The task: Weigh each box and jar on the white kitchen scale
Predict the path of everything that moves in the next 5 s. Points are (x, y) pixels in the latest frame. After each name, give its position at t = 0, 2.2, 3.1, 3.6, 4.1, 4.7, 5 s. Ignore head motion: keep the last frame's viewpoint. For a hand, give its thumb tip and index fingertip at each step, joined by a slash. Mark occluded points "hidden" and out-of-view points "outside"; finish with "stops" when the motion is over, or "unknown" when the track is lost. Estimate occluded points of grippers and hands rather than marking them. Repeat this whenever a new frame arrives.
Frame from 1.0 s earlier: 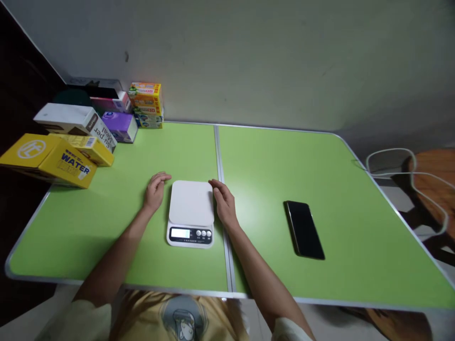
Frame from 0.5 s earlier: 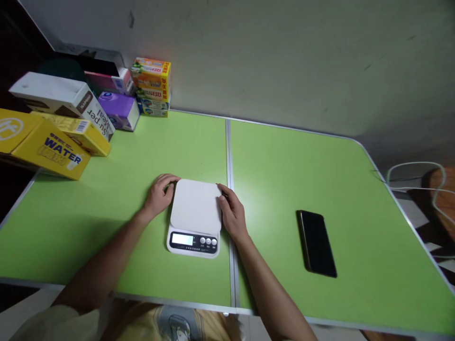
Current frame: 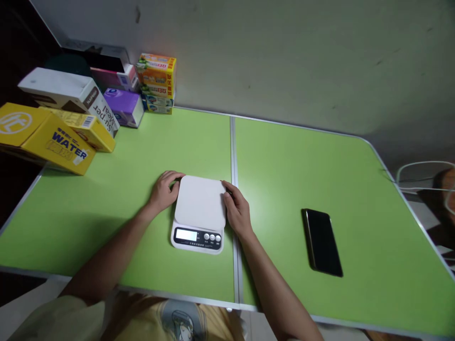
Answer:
tall yellow WATER box: (44, 139) (222, 185) (222, 184) (222, 184) (361, 179) (382, 122) (368, 113)
left hand: (175, 182)/(184, 178) (166, 220)/(194, 189) unknown
right hand: (225, 192)/(220, 182) (219, 243)/(228, 198) (275, 251)/(298, 210) (235, 233)/(250, 196) (402, 243)/(402, 201) (437, 138)/(429, 130) (413, 127)/(405, 122)

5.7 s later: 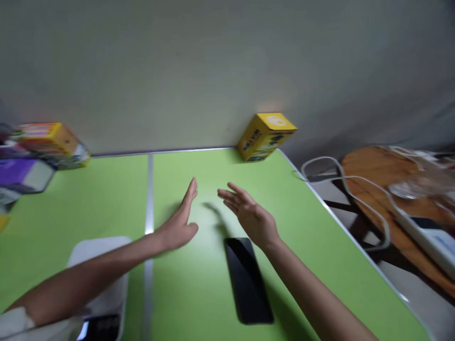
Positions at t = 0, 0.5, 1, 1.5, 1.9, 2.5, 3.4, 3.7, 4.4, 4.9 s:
flat yellow snack box: outside outside outside (13, 277) (87, 268) (82, 269) (73, 297) (236, 252) (255, 151) (252, 143)
left hand: (194, 225)/(195, 178) outside outside outside outside/(20, 291) outside unknown
right hand: (242, 205)/(229, 185) (11, 233)/(12, 210) outside outside/(32, 264) (95, 333)/(113, 266) (114, 333)/(143, 265) outside/(121, 287) (253, 299)/(266, 259) (255, 170)/(273, 163) (252, 161)/(262, 153)

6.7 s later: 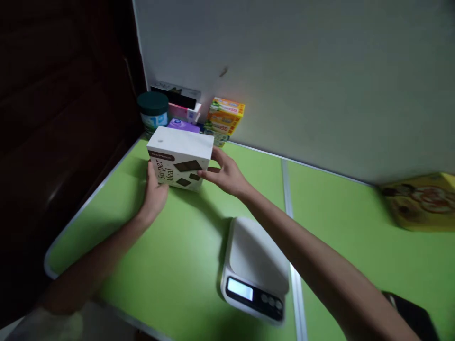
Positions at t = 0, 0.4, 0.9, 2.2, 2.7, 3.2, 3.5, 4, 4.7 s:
white Super Meal box: (181, 159) (312, 237) (305, 247) (378, 258) outside outside (450, 181) (421, 188) (421, 188)
left hand: (168, 182)/(150, 153) (269, 316)/(244, 236) (233, 284)/(233, 221) unknown
right hand: (196, 170)/(200, 144) (370, 298)/(365, 240) (385, 327)/(394, 250) outside outside (451, 217)/outside (441, 228)/outside (451, 244)/outside (224, 178)/(218, 166)

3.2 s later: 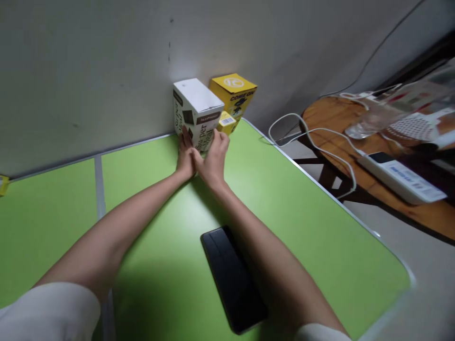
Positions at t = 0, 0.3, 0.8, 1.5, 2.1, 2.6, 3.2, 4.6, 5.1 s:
white Super Meal box: (198, 114) (201, 113) (198, 124) stops
purple tissue pack: outside outside outside outside outside outside outside (211, 50) (213, 61)
left hand: (201, 147)/(191, 127) (199, 151)/(187, 126) (196, 171)/(183, 139) outside outside outside outside unknown
right hand: (196, 146)/(213, 125) (212, 151)/(227, 130) (203, 169)/(205, 148) outside outside outside outside (259, 39)/(232, 65) unknown

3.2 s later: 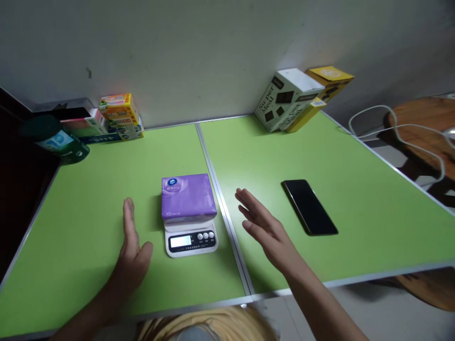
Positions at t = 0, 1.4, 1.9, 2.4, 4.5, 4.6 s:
purple tissue pack: (188, 198) (340, 37) (329, 47) (323, 57) stops
orange laundry soap pack: (119, 110) (119, 110) (119, 110) (119, 110) (187, 194) (188, 196)
right hand: (243, 217)/(242, 188) (405, 26)/(367, 47) unknown

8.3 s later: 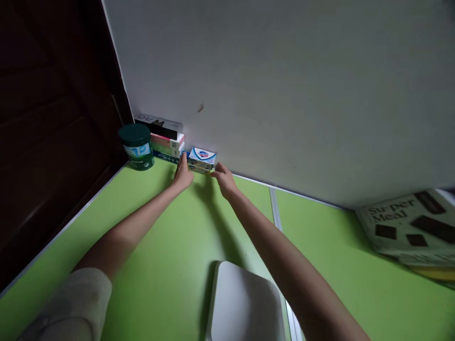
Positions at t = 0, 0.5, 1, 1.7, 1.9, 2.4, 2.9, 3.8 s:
white and blue Safeguard soap box: (203, 158) (236, 210) (262, 334) (262, 334) (265, 335) outside outside outside
left hand: (192, 174)/(189, 152) (208, 250)/(215, 207) outside/(238, 334) outside/(236, 291) outside/(254, 300) outside outside outside/(426, 325)
right hand: (209, 172)/(208, 160) (251, 249)/(252, 209) outside outside/(324, 331) outside/(281, 310) outside outside outside

